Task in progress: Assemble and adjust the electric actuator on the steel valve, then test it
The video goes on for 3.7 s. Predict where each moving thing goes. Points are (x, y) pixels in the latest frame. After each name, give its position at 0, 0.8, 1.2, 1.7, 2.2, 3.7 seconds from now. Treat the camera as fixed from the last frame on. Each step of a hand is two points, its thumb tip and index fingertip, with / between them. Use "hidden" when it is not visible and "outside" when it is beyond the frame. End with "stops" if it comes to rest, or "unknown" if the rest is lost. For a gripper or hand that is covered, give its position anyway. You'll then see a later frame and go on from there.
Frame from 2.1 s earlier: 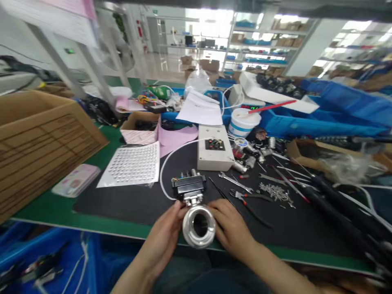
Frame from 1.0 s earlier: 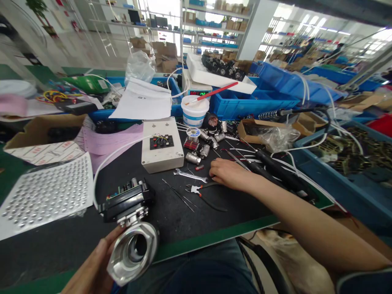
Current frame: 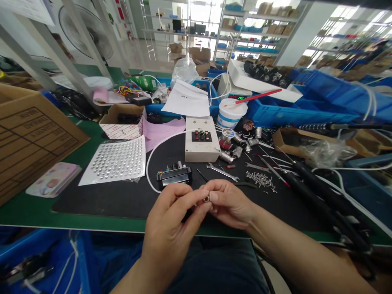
steel ball valve with black electric actuator: (175, 181) (175, 181) (177, 199) (178, 200) (178, 198) (176, 198)
left hand: (202, 202)/(207, 193) (150, 207)/(152, 205) (170, 203)/(173, 203) (170, 203)/(173, 204) (170, 202)/(173, 203) (150, 211)/(160, 203)
right hand: (211, 195)/(204, 195) (205, 191)/(198, 190) (199, 193)/(195, 192) (193, 198)/(192, 197) (194, 197)/(190, 198) (196, 200)/(192, 199)

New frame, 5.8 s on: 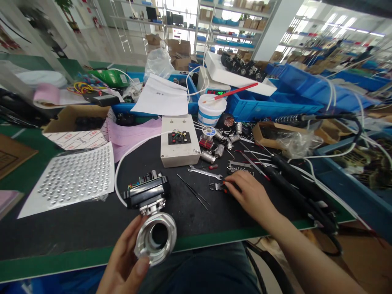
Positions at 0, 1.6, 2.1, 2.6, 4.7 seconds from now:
steel ball valve with black electric actuator: (153, 216) hidden (152, 212) (151, 211) (160, 211)
small silver wrench: (205, 172) hidden hidden (191, 171) hidden
cutting pliers with red and black handles: (223, 188) hidden (197, 187) (210, 190) (210, 190)

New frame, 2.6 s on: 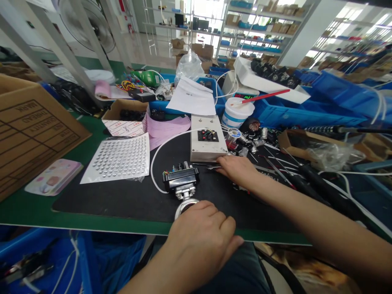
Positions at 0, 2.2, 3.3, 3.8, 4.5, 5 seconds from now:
steel ball valve with black electric actuator: (185, 195) (189, 198) (188, 197) (187, 197) (190, 202) (187, 198)
small silver wrench: (217, 167) hidden (206, 193) (205, 190) (205, 192) (210, 191)
left hand: (241, 241)/(231, 233) (226, 211)/(221, 211) (239, 233)/(220, 225) (236, 235)/(226, 227) (238, 232)/(220, 228) (238, 232)/(222, 229)

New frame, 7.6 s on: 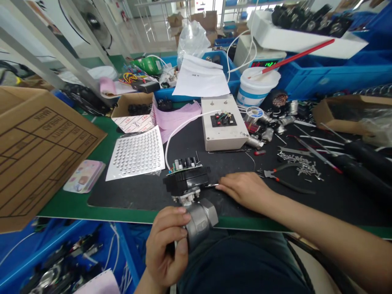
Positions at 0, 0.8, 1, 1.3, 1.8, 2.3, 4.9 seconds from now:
steel ball valve with black electric actuator: (190, 202) (194, 200) (195, 199) (199, 194) (190, 199) (196, 199) (205, 194)
small silver wrench: (214, 185) (210, 192) (216, 190) (218, 191) (212, 194) (219, 192) (229, 187)
left hand: (179, 235)/(186, 240) (188, 232)/(196, 237) (189, 230)/(199, 235) (207, 225)/(218, 230) (187, 230)/(190, 241) (199, 229)/(209, 234) (219, 223)/(232, 212)
right hand: (216, 190)/(222, 191) (213, 191)/(219, 194) (218, 189)/(231, 192) (224, 191)/(234, 195) (211, 192)/(222, 195) (226, 194)/(237, 197) (233, 194)/(224, 198)

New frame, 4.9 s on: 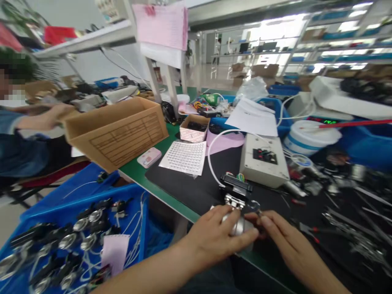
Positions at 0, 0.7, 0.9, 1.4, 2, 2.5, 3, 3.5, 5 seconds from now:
steel ball valve with black electric actuator: (235, 205) (241, 204) (241, 205) (240, 203) (241, 202) (240, 203) (242, 206) (243, 210) (234, 208)
left hand: (241, 235)/(256, 230) (263, 248)/(278, 246) (264, 246)/(277, 244) (268, 256)/(274, 250) (271, 253)/(264, 250) (271, 248)/(267, 249) (273, 249)/(265, 249) (231, 217)/(230, 207) (277, 260)/(281, 261)

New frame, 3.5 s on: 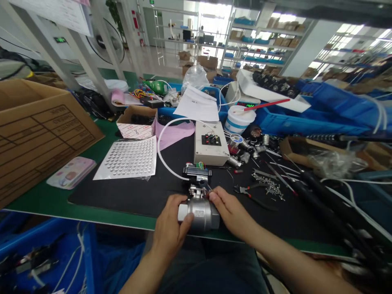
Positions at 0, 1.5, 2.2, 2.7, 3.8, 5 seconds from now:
steel ball valve with black electric actuator: (198, 198) (190, 200) (190, 200) (190, 199) (190, 201) (183, 200)
small silver wrench: (209, 189) hidden (206, 198) (206, 199) (209, 196) hidden
left hand: (187, 210)/(186, 200) (226, 232)/(229, 230) (225, 232)/(223, 235) (226, 234)/(220, 234) (225, 224)/(218, 235) (230, 234)/(222, 235)

